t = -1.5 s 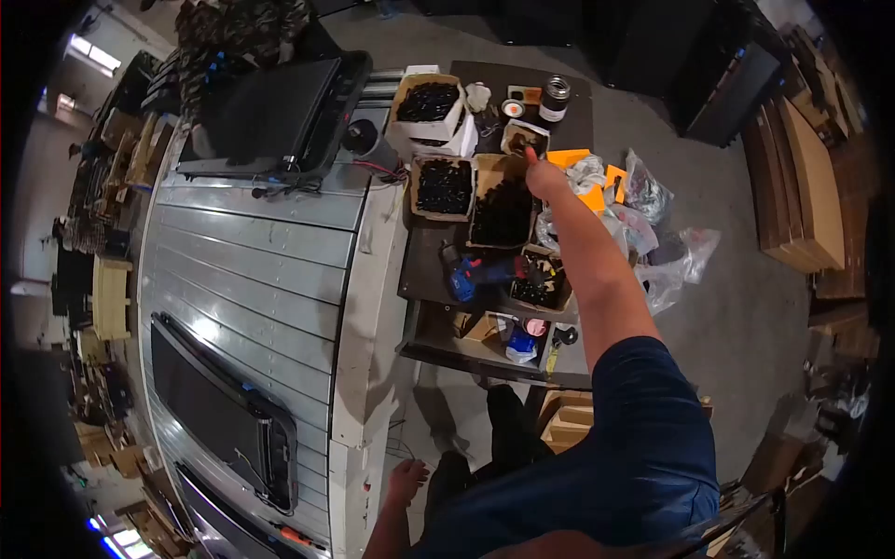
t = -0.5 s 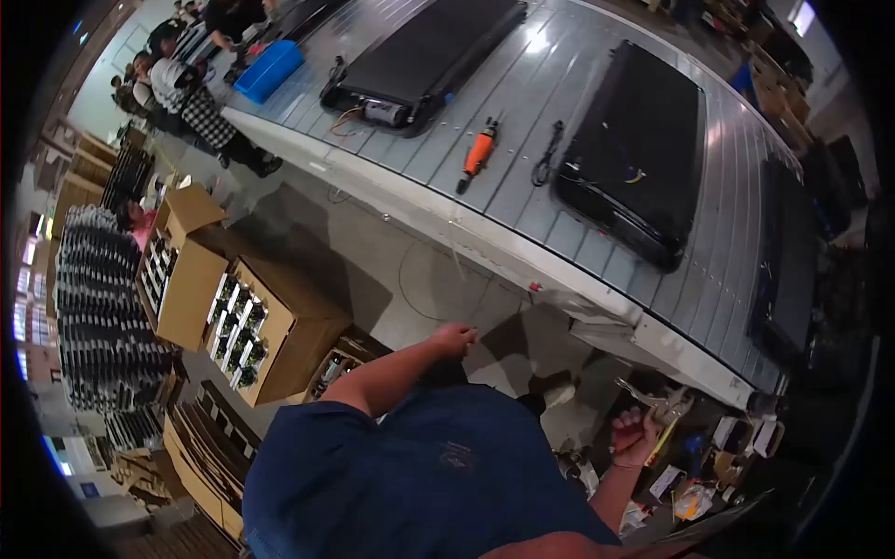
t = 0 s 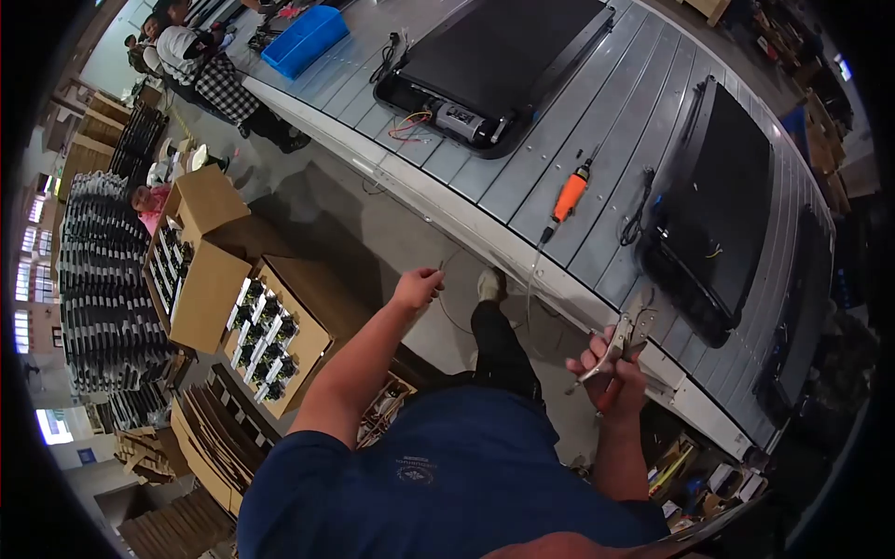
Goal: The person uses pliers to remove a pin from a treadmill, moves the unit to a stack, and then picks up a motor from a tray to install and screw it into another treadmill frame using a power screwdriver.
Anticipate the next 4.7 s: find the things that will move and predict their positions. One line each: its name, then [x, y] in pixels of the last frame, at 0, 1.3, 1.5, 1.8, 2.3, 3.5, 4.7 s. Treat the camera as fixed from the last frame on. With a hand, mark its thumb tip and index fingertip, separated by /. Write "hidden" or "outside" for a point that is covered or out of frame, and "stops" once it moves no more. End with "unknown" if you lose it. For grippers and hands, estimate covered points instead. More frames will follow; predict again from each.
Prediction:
locking pliers with red handle: [618, 352] [470, 227] [480, 230] [492, 232] [462, 199] [429, 170] [442, 192]
short dark screwdriver bit: [441, 270] [440, 142] [441, 141] [442, 140] [435, 144] [438, 147] [444, 139]
left hand: [440, 272]/[442, 277] [441, 142]/[444, 145] stops
right hand: [623, 363]/[610, 328] [455, 236]/[461, 237] [467, 235]/[473, 239] [482, 239]/[486, 241] [462, 206]/[467, 202] [446, 172]/[437, 173] [454, 198]/[449, 193]

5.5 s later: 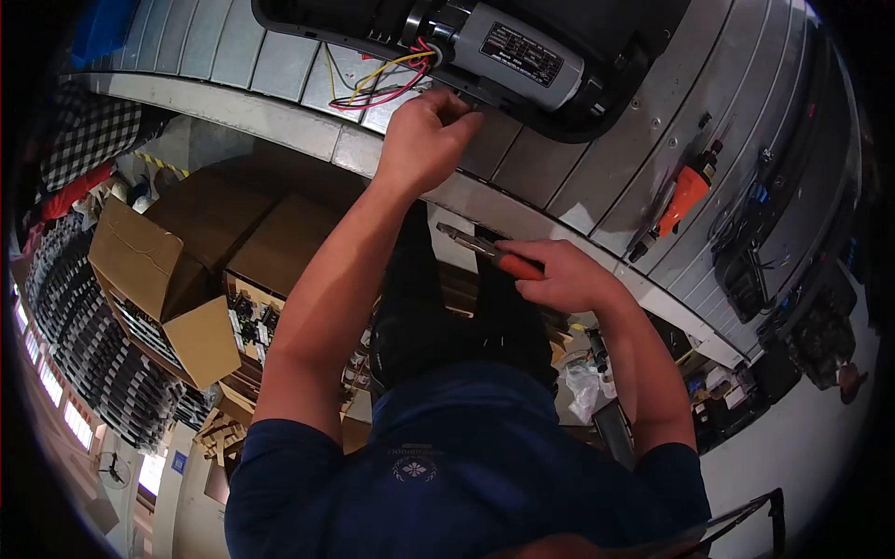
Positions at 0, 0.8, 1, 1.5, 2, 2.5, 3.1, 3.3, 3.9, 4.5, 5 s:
locking pliers with red handle: [492, 252] [493, 260] [494, 263] [498, 277] [583, 305] [704, 232] stops
short dark screwdriver bit: hidden hidden [471, 111] [473, 109] hidden hidden [611, 174] [625, 164] hidden hidden [628, 166]
long metal screwdriver bit: hidden hidden hidden hidden [726, 129] [726, 129] [726, 129] [726, 129] [726, 129] [731, 126] [783, 144]
left hand: [477, 119]/[464, 120] [475, 119]/[463, 118] [478, 120]/[466, 123] [480, 116]/[473, 118] [506, 187]/[497, 185] [654, 178]/[640, 168] [627, 191]/[613, 180] [641, 184]/[625, 167] [710, 157]/[695, 149] [735, 141]/[720, 132] [794, 154]/[779, 149]
right hand: [524, 288]/[502, 244] [525, 296]/[503, 252] [526, 300]/[503, 256] [529, 314]/[510, 273] [582, 335]/[590, 289] [692, 255]/[718, 244] [695, 250]/[726, 241] [710, 227]/[739, 216] [717, 163]/[739, 157] [715, 167]/[735, 158] [714, 170]/[739, 167]

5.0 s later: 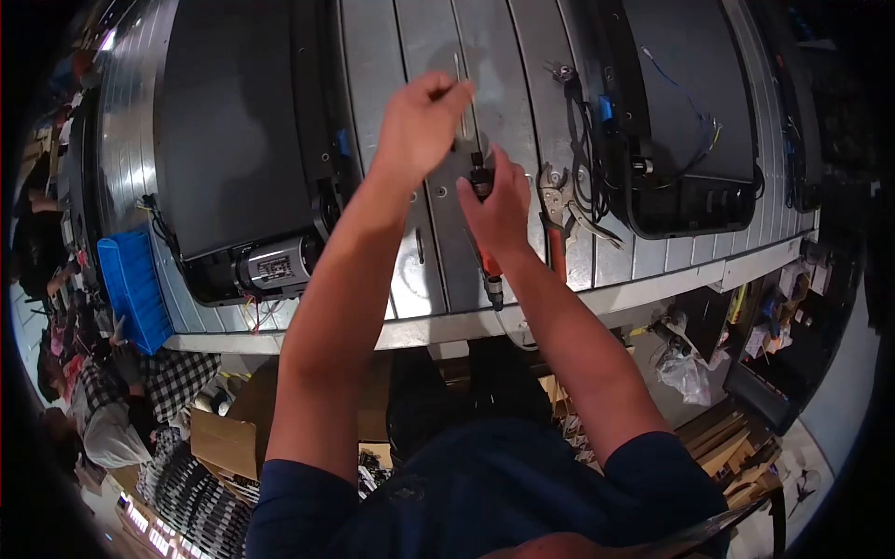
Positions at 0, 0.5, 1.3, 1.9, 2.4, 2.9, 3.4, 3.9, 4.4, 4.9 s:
locking pliers with red handle: [557, 219] [557, 219] [562, 217] [565, 218] [545, 268] [325, 346] [332, 340] stops
long metal screwdriver bit: [460, 95] [301, 307] [301, 303] [298, 303] [299, 319] stops
left hand: [468, 89]/[461, 105] [307, 315]/[310, 309] [303, 318]/[307, 310] [300, 315]/[305, 313] stops
right hand: [467, 184]/[495, 148] [554, 267]/[585, 219] [554, 265]/[580, 220] [559, 263]/[581, 219] [535, 323]/[541, 283] [350, 361]/[343, 347] [352, 353]/[337, 335] stops

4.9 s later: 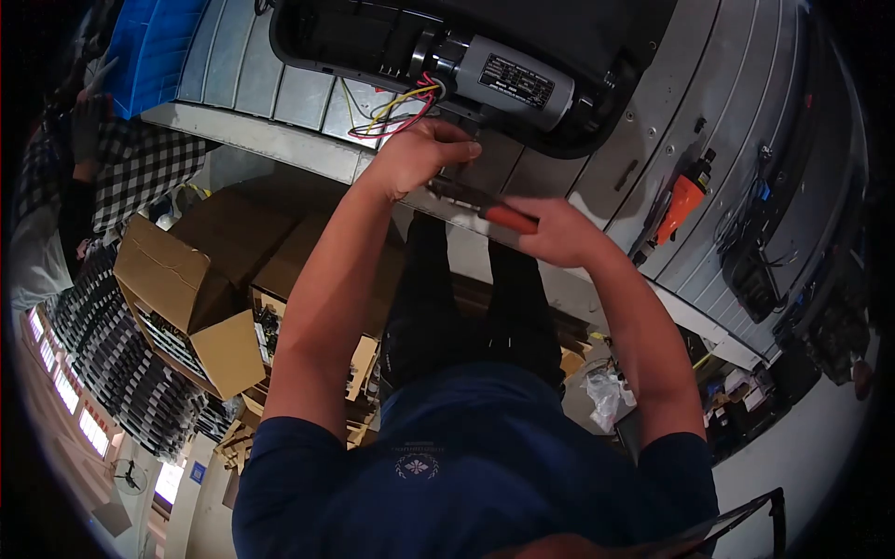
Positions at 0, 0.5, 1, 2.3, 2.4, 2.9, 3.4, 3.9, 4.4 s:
locking pliers with red handle: [485, 208] [474, 210] [465, 209] [564, 254] [656, 247] [695, 228] stops
orange power screwdriver: [681, 204] [681, 204] [681, 204] [681, 204] [681, 204] [683, 203] [585, 285] [409, 301] [412, 258]
long metal screwdriver bit: [460, 168] [460, 167] [459, 166] [466, 166] [467, 166] [495, 217] [525, 276] [445, 252] [453, 187]
left hand: [473, 149]/[469, 156] [473, 149]/[469, 152] [474, 148]/[469, 154] [481, 142]/[472, 154] [482, 135]/[473, 144] [451, 145]/[445, 139] [523, 272]/[522, 268] [449, 254]/[458, 260] [450, 205]/[464, 214]
right hand: [525, 241]/[494, 206] [511, 249]/[483, 204] [503, 241]/[482, 195] [587, 296]/[587, 243] [650, 290]/[672, 256] [674, 234]/[713, 224] [565, 324]/[585, 298] [388, 344]/[408, 311] [394, 291]/[415, 262]

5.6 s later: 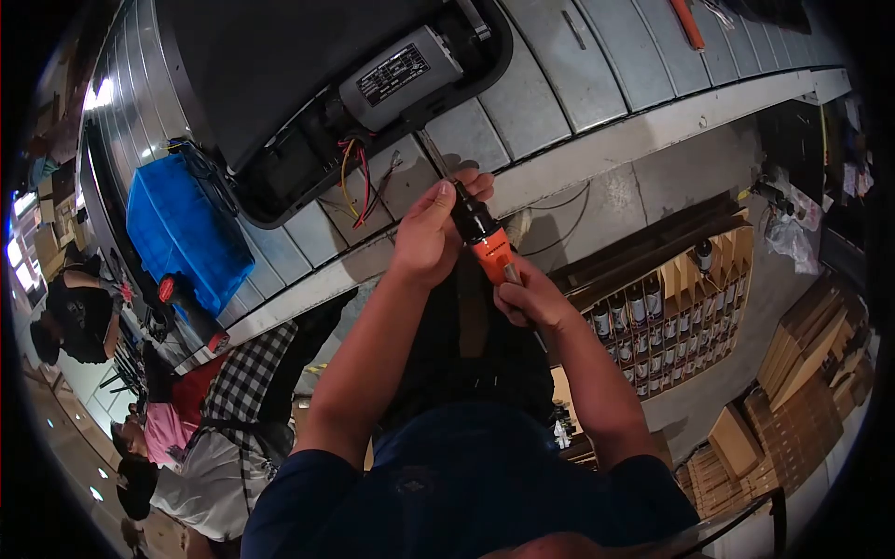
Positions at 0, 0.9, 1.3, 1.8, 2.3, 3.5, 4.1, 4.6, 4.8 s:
orange power screwdriver: [491, 252] [489, 250] [492, 250] [493, 252] [491, 248] [486, 248] [515, 262] [569, 347] [600, 367]
long metal screwdriver bit: [436, 157] [440, 159] [439, 158] [439, 158] [438, 157] [456, 164] [492, 167] [653, 323] [743, 392]
left hand: [446, 181]/[475, 173] [506, 253]/[493, 242] [507, 256]/[498, 247] [505, 254]/[497, 245] [503, 251]/[496, 245] [389, 72]/[385, 55] [405, 207]/[412, 204] [570, 243]/[584, 216] [652, 292]/[665, 258]
right hand: [498, 298]/[485, 264] [527, 268]/[503, 270] [520, 262]/[491, 267] [508, 262]/[482, 266] [485, 297]/[496, 261] [476, 280]/[489, 255] [503, 297]/[520, 264] [559, 398]/[561, 354] [594, 422]/[595, 369]

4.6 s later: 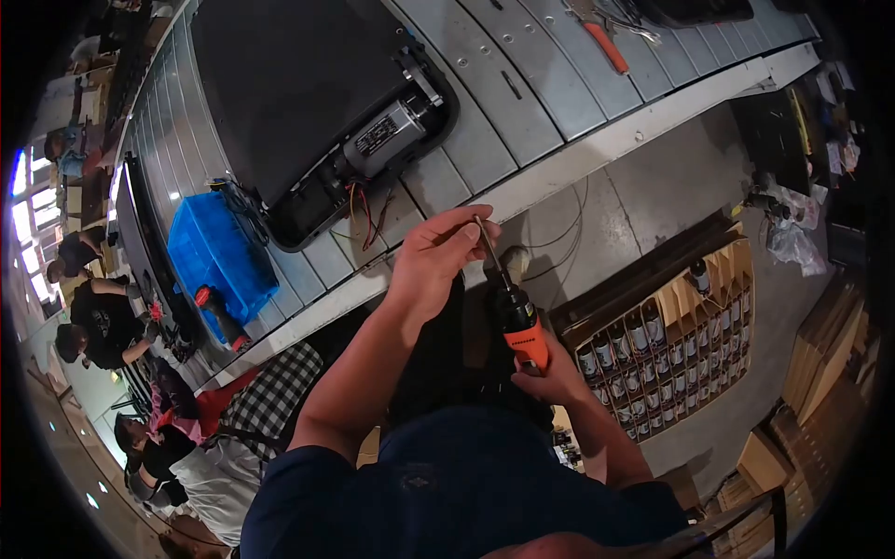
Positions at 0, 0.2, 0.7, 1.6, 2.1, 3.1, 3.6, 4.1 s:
orange power screwdriver: [526, 341] [551, 354] [594, 345] [586, 86] [574, 74] [583, 77] stops
short dark screwdriver bit: [510, 84] [510, 84] [510, 84] [503, 77] hidden hidden hidden [853, 231]
long metal screwdriver bit: [488, 245] [554, 273] [650, 245] outside outside outside [731, 24] hidden
left hand: [472, 226]/[487, 211] [515, 242]/[529, 221] [563, 182]/[573, 185] [519, 77]/[500, 79] [535, 118]/[523, 124] [592, 221]/[587, 214] [761, 189]/[753, 187] [841, 190]/[836, 190]
right hand: [513, 380]/[514, 343] [543, 399]/[540, 351] [591, 393]/[589, 344] [595, 105]/[612, 86] [584, 71]/[602, 59] [715, 209]/[713, 216] [789, 261]/[784, 259] [861, 239]/[860, 234]

